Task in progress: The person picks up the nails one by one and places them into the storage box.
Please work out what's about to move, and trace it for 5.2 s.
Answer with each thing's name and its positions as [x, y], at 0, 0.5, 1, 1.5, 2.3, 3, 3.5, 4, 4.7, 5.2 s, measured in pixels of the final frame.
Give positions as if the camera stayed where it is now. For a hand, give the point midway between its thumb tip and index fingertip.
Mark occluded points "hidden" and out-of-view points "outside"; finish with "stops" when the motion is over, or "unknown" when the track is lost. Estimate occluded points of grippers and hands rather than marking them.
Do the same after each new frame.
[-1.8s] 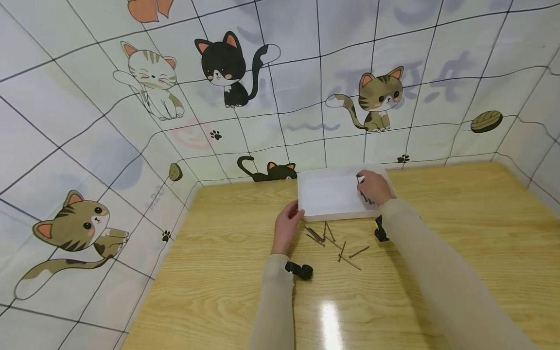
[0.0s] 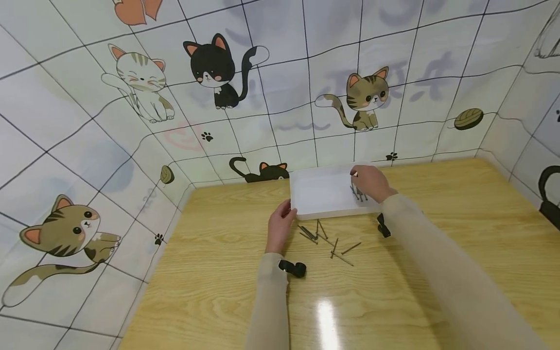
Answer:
dark metal nail: [351, 248] [351, 248] [351, 248] [351, 248] [351, 248] [350, 253] [350, 252] [348, 245] [348, 230] [348, 207]
right hand: [356, 177] [356, 182] [357, 196] [355, 212] [354, 233] [350, 248] [357, 252] [358, 247] [351, 232] [350, 208]

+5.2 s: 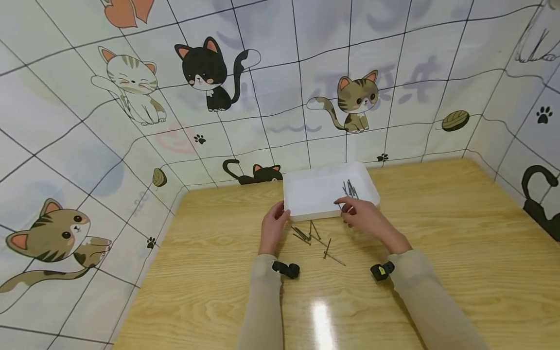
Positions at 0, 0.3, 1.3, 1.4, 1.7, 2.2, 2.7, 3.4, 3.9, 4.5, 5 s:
dark metal nail: [340, 207] [346, 190] [344, 187] [343, 187] [343, 187] [343, 188] [342, 189] hidden hidden hidden [345, 194]
right hand: [342, 209] [349, 190] [345, 187] [345, 188] [345, 189] [345, 190] [344, 189] [342, 188] [340, 185] [343, 194] [343, 203]

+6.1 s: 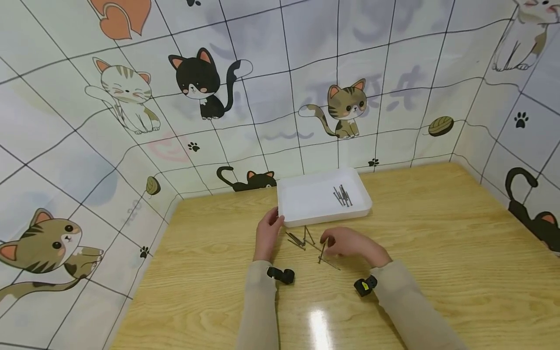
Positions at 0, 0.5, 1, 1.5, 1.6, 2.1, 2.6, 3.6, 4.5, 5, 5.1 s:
dark metal nail: [330, 263] [329, 257] [330, 248] [330, 248] [330, 246] [332, 238] [330, 221] [331, 187] [327, 184] stops
right hand: [326, 248] [330, 256] [333, 253] [333, 252] [333, 251] [334, 240] [328, 223] [333, 187] stops

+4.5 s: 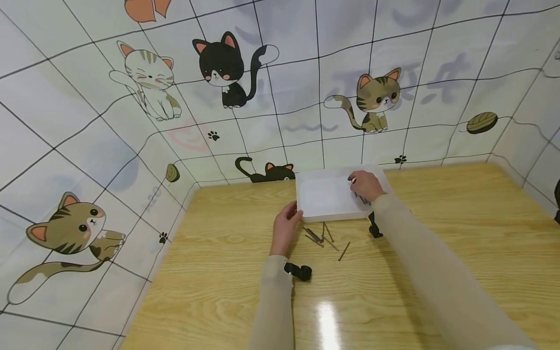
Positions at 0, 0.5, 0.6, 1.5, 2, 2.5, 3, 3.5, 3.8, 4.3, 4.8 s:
dark metal nail: [353, 182] [355, 183] [354, 183] [394, 198] stops
right hand: [354, 183] [356, 185] [355, 185] [355, 180] [362, 180] [363, 195] [357, 208] [353, 220] [350, 231] [347, 248] [352, 255]

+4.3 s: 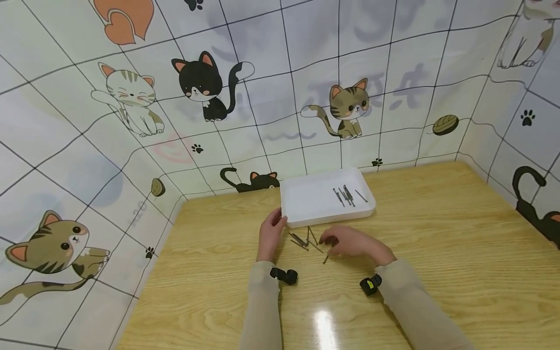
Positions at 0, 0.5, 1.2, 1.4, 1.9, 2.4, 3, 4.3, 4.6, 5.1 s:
dark metal nail: [327, 256] [327, 256] [328, 254] [328, 251] [328, 244] [325, 242] [324, 232] [334, 188] stops
right hand: [328, 249] [332, 255] [333, 255] [333, 254] [333, 249] [326, 242] [325, 232] [335, 190] stops

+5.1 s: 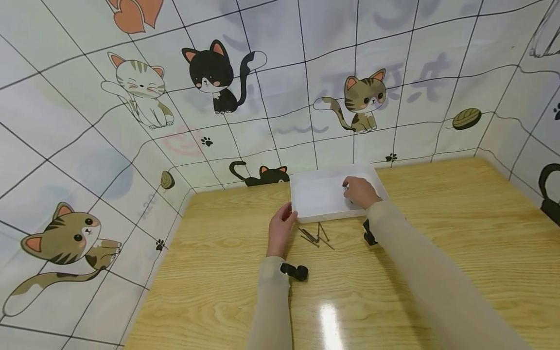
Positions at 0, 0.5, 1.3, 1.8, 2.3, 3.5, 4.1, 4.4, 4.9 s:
right hand: [348, 189] [350, 191] [349, 187] [347, 187] [346, 191] [325, 221] [321, 231] stops

